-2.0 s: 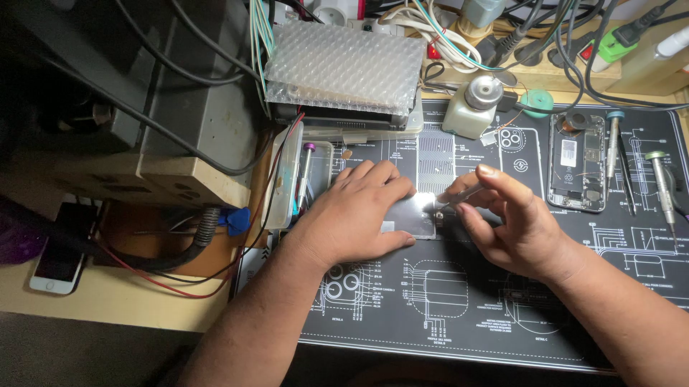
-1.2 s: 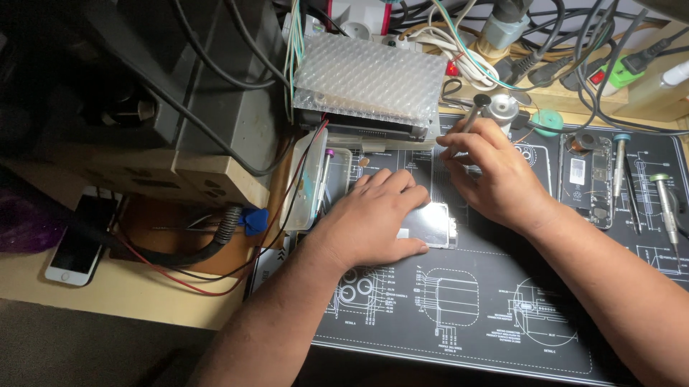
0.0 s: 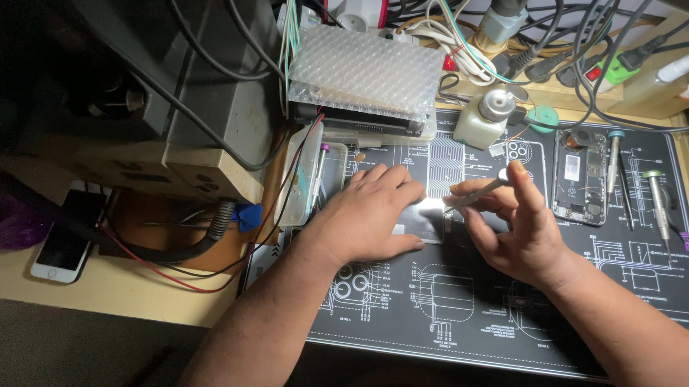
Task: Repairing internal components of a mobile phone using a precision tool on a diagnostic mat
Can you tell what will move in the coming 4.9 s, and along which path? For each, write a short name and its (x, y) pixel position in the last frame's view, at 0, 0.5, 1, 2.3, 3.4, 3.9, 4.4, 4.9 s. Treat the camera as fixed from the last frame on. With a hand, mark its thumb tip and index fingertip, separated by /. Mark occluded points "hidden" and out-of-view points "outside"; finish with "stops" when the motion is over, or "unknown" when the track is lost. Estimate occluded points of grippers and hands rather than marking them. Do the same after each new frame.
silver precision screwdriver with black cap: (478, 193) (478, 193) (464, 205) (465, 204) (460, 117) (463, 103) (505, 101) (488, 200)
right hand: (472, 215)/(515, 170) (472, 215)/(504, 166) (479, 208)/(480, 184) (458, 218)/(480, 176) (444, 153)/(439, 139) (439, 157)/(440, 129) (467, 155)/(474, 127) (500, 200)/(458, 160)

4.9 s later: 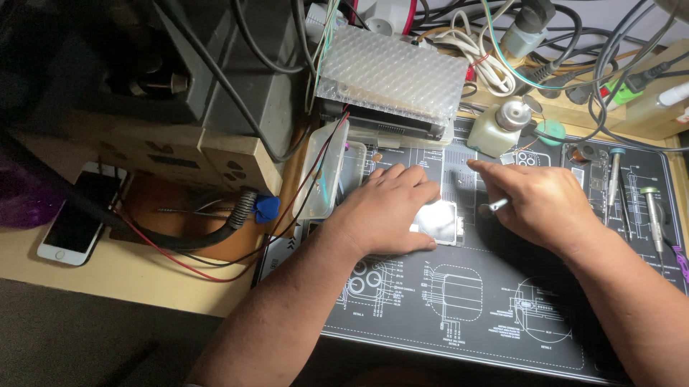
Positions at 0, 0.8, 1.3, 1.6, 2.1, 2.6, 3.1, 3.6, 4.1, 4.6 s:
silver precision screwdriver with black cap: (500, 204) (485, 204) (495, 263) (486, 255) (486, 220) (486, 218) (509, 205) (479, 153) (525, 196) (500, 241)
left hand: (432, 248)/(430, 206) (431, 248)/(428, 207) (430, 247)/(425, 209) (432, 248)/(427, 207) (430, 246)/(426, 207) (430, 248)/(428, 207) (432, 248)/(432, 201) (428, 244)/(426, 204) (424, 240)/(434, 202) (429, 241)/(444, 198)
right hand: (511, 206)/(473, 165) (481, 207)/(465, 164) (473, 246)/(470, 223) (467, 241)/(470, 225) (461, 240)/(463, 222) (462, 237)/(473, 224) (480, 226)/(500, 226) (457, 171)/(461, 173) (496, 203)/(497, 205) (503, 251)/(474, 232)

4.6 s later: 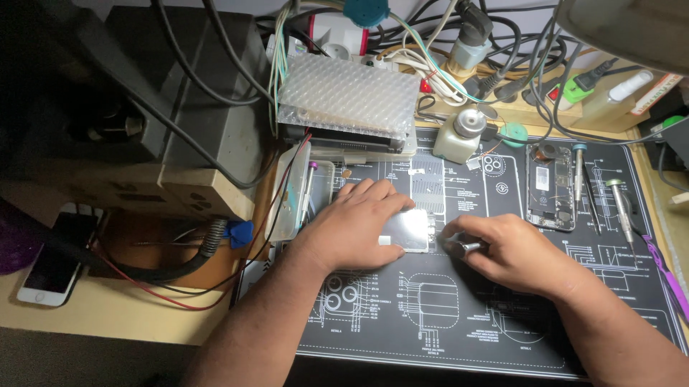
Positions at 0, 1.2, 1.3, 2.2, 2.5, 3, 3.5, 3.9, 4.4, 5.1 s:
silver precision screwdriver with black cap: (472, 246) (476, 229) (476, 231) (458, 258) (455, 253) (442, 240) (472, 257) (459, 270) (454, 279) (433, 263)
left hand: (400, 252)/(412, 209) (399, 259)/(401, 214) (398, 258)/(400, 213) (397, 258)/(398, 215) (398, 258)/(397, 215) (397, 258)/(398, 215) (395, 252)/(401, 217) (395, 255)/(410, 215) (383, 248)/(414, 217) (381, 250)/(412, 219)
right hand: (476, 255)/(446, 239) (455, 234)/(443, 224) (454, 239)/(446, 227) (455, 259)/(433, 246) (445, 258)/(429, 245) (437, 248)/(435, 237) (483, 260)/(437, 249) (461, 257)/(435, 245) (456, 263)/(429, 254) (446, 264)/(424, 259)

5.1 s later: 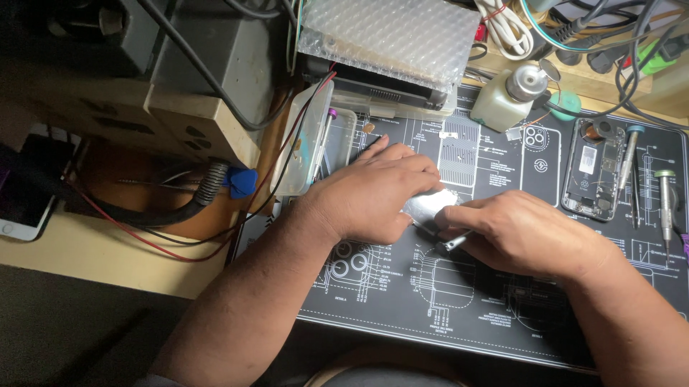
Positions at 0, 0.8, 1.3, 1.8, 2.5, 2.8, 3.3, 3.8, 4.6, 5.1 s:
phone screen assembly with metal backplate: (424, 206) (426, 207) (426, 207) (428, 205) (430, 199) (430, 192) (448, 189) (457, 193) stops
silver precision screwdriver with black cap: (458, 241) (495, 261) (488, 269) (483, 273) (509, 250) (584, 187) (576, 212) (609, 223) stops
left hand: (402, 220)/(441, 190) (407, 221)/(443, 186) (413, 224)/(441, 188) (417, 222)/(441, 188) (422, 220)/(438, 185) (428, 222)/(444, 160) (442, 219)/(461, 164) (461, 218)/(495, 171) (457, 222)/(497, 167) (477, 216)/(474, 190)
right hand: (470, 243)/(447, 235) (483, 266)/(450, 222) (472, 266)/(444, 223) (477, 272)/(445, 237) (506, 258)/(475, 221) (577, 202)/(573, 189) (554, 214)/(551, 203) (493, 197)/(485, 205) (490, 205)/(470, 212) (503, 192)/(485, 203)

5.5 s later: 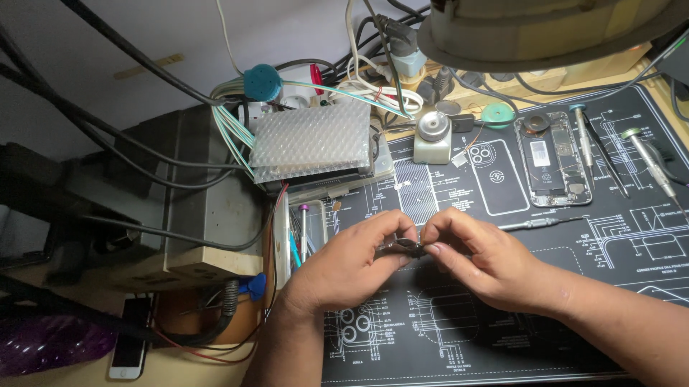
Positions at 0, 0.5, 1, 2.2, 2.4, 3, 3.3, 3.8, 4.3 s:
phone screen assembly with metal backplate: (396, 248) (395, 237) (397, 236) (405, 235) (408, 235) (410, 232) (401, 228) (404, 267) (398, 262)
left hand: (405, 258)/(412, 245) (405, 245)/(413, 237) (402, 247)/(415, 234) (402, 245)/(415, 228) (401, 245)/(416, 229) (403, 244)/(413, 219) (393, 238)/(408, 228) (416, 238)/(419, 232) (410, 235)/(416, 224)
right hand: (431, 246)/(425, 244) (437, 241)/(413, 238) (437, 239)/(419, 243) (444, 244)/(437, 241) (445, 245)/(437, 242) (444, 235)/(435, 237) (453, 227)/(434, 217) (617, 153)/(611, 152) (608, 170)/(611, 145)

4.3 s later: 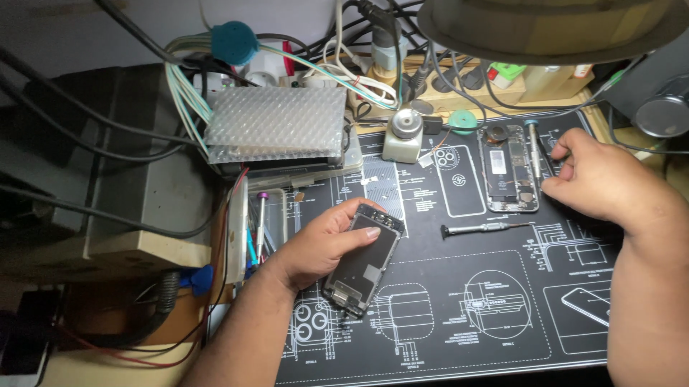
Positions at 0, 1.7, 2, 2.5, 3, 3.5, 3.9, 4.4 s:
phone screen assembly with metal backplate: (364, 259) (365, 260) (364, 258) (368, 262) (366, 262) (367, 262) (357, 247) (360, 246)
long metal tweezers: (547, 159) hidden hidden hidden (575, 61) (516, 173) (460, 169) (455, 208)
left hand: (378, 232)/(384, 221) (377, 240)/(392, 224) (378, 233)/(388, 224) (382, 236)/(393, 226) (379, 237)/(391, 226) (381, 236)/(391, 227) (363, 224)/(371, 211) (367, 227)/(378, 215)

